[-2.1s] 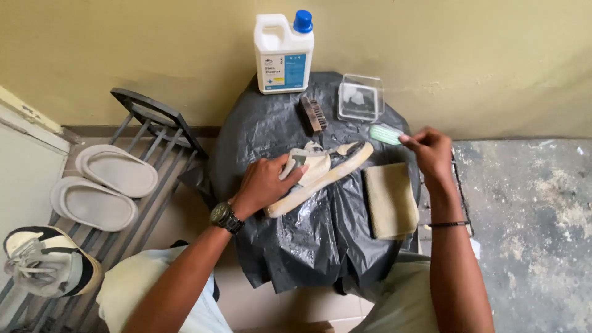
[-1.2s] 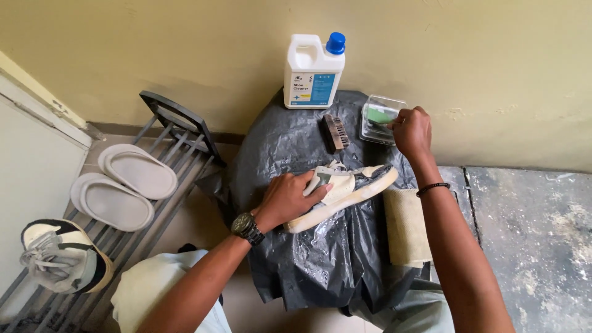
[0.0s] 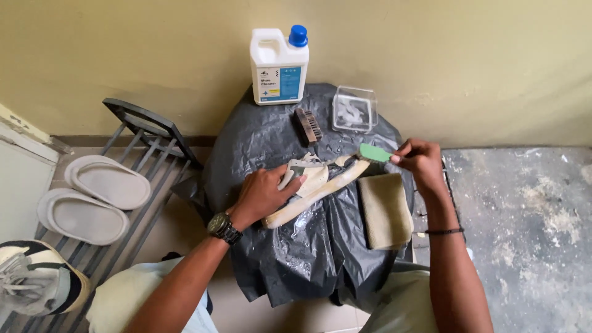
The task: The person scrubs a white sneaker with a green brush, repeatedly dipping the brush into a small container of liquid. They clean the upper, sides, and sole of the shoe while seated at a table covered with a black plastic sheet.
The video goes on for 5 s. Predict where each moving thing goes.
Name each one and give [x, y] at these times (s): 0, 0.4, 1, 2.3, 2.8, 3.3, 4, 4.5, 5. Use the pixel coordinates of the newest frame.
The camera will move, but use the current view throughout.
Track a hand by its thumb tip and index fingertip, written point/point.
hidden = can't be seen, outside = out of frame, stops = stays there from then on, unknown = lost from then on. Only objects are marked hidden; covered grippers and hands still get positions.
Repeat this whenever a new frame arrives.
white sneaker with dark trim: [312, 185] [311, 186] [313, 185] [308, 185] [305, 190] [301, 190] stops
green scrubbing brush: [383, 155] [373, 159] [378, 153] [351, 172] [350, 188] [355, 186] [355, 177] [358, 181] [352, 184]
left hand: [300, 178]/[284, 184] [300, 180]/[283, 187] [301, 179]/[283, 187] [311, 208]/[293, 199] [319, 216]/[295, 199] [305, 215]/[292, 206] [310, 201]/[306, 178] [307, 196]/[308, 178] [305, 202]/[309, 184]
right hand: [391, 161]/[396, 155] [383, 162]/[388, 156] [384, 159]/[390, 157] [362, 184]/[366, 179] [357, 216]/[351, 193] [358, 207]/[355, 188] [357, 180]/[357, 170] [362, 180]/[366, 175] [358, 181]/[364, 173]

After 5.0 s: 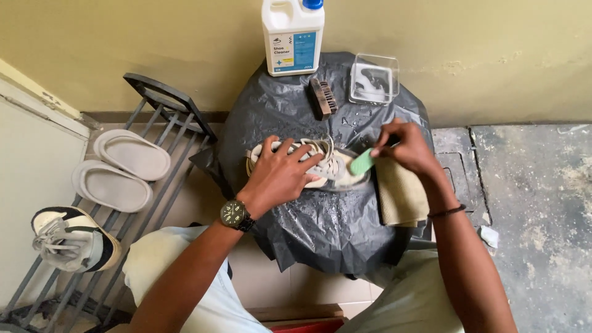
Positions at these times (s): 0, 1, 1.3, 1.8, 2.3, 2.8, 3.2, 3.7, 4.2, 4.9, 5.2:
white sneaker with dark trim: [309, 166] [309, 170] [308, 171] [306, 172] [307, 172] [308, 173] [308, 173] [309, 174] [309, 174] [291, 177] [282, 179]
green scrubbing brush: [367, 158] [360, 178] [364, 174] [359, 186] [358, 189] [358, 188] [356, 166] [354, 164] [354, 161] [377, 150] [345, 181]
left hand: [316, 175]/[320, 157] [314, 185]/[305, 137] [312, 186]/[301, 147] [309, 184]/[307, 148] [310, 184]/[308, 150] [311, 184]/[307, 150] [309, 186]/[307, 152] [309, 187]/[308, 153] [307, 187]/[309, 152] [292, 194]/[294, 152] [285, 189]/[290, 156]
right hand: [373, 155]/[379, 147] [358, 172]/[361, 164] [358, 171]/[364, 163] [356, 181]/[359, 172] [353, 184]/[358, 177] [356, 184]/[361, 175] [356, 161]/[364, 155] [355, 159]/[361, 153] [356, 154]/[362, 149] [379, 156]/[384, 141] [357, 191]/[352, 172]

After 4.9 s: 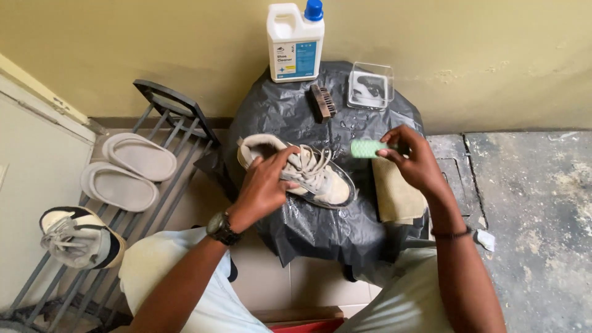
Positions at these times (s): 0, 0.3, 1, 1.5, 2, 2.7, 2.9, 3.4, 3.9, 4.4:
green scrubbing brush: [376, 148] [346, 178] [334, 184] [333, 185] [333, 190] [336, 191] [329, 170] [328, 170] [328, 173] [328, 176]
left hand: [296, 188]/[299, 149] [290, 184]/[295, 153] [306, 204]/[313, 171] stops
right hand: [377, 154]/[383, 140] [358, 188]/[352, 170] [338, 208]/[333, 186] [337, 209]/[332, 187] [336, 218]/[333, 192] [340, 214]/[337, 194] [331, 191]/[330, 172] [333, 193]/[329, 170] [329, 198]/[331, 173] [323, 202]/[329, 174]

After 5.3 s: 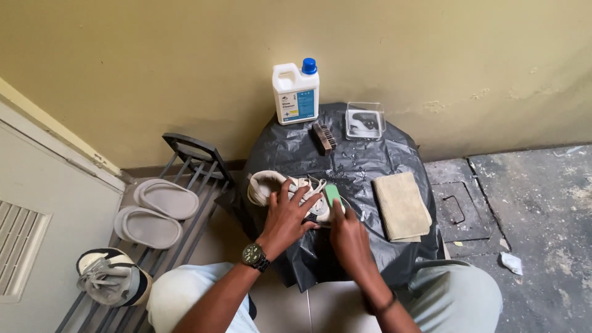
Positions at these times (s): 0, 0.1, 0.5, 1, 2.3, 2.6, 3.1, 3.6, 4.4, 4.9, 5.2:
green scrubbing brush: [335, 201] [334, 198] [334, 197] [336, 199] [342, 223] [334, 204] [332, 202] [328, 201] [335, 206] [340, 205] [343, 203]
right hand: [334, 219]/[334, 200] [335, 218]/[334, 197] [335, 219]/[335, 197] [337, 220]/[336, 201] [343, 248]/[343, 223] [332, 227]/[333, 206] [331, 225]/[331, 205] [326, 225]/[330, 203] [336, 230]/[335, 208] [345, 227]/[341, 205] [348, 226]/[344, 207]

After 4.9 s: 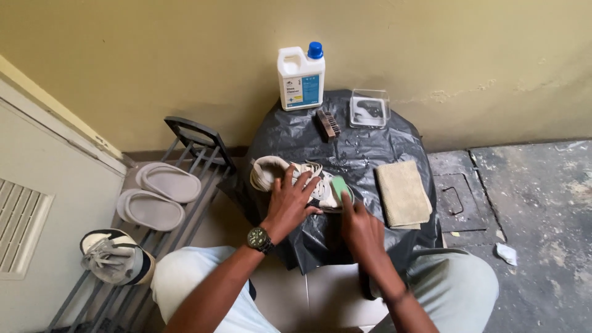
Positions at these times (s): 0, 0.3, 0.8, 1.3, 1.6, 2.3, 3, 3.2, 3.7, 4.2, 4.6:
green scrubbing brush: [342, 192] [346, 190] [351, 195] [338, 194] [336, 182] [337, 188] [345, 209] [342, 184] [351, 191] [346, 193] [340, 207]
right hand: [346, 214]/[343, 192] [350, 213]/[346, 194] [353, 219]/[352, 198] [340, 216]/[338, 195] [341, 200]/[336, 183] [345, 211]/[338, 188] [355, 238]/[347, 210] [346, 207]/[343, 184] [354, 212]/[353, 192] [346, 214]/[346, 194] [341, 233]/[340, 209]

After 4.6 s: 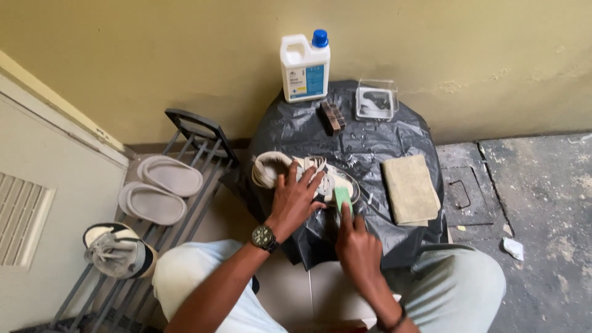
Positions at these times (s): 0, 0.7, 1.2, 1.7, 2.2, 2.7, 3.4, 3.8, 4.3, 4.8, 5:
green scrubbing brush: [344, 203] [344, 180] [343, 180] [343, 181] [346, 188] [365, 193] [376, 90] [371, 97] [371, 97] [386, 95] [384, 124]
left hand: [322, 205]/[322, 173] [314, 188]/[307, 162] [312, 183]/[306, 162] [313, 183]/[305, 162] [311, 187]/[306, 163] [314, 185]/[304, 163] [312, 184]/[305, 162] [317, 181]/[308, 160] [316, 182]/[307, 161] [315, 185]/[304, 165] [312, 180]/[303, 159]
right hand: [344, 230]/[344, 205] [347, 201]/[344, 181] [346, 201]/[343, 180] [345, 202]/[344, 184] [347, 211]/[346, 188] [380, 210]/[371, 201] [380, 99]/[377, 97] [385, 104]/[374, 105] [386, 104]/[384, 107] [393, 101]/[395, 113] [392, 129]/[389, 135]

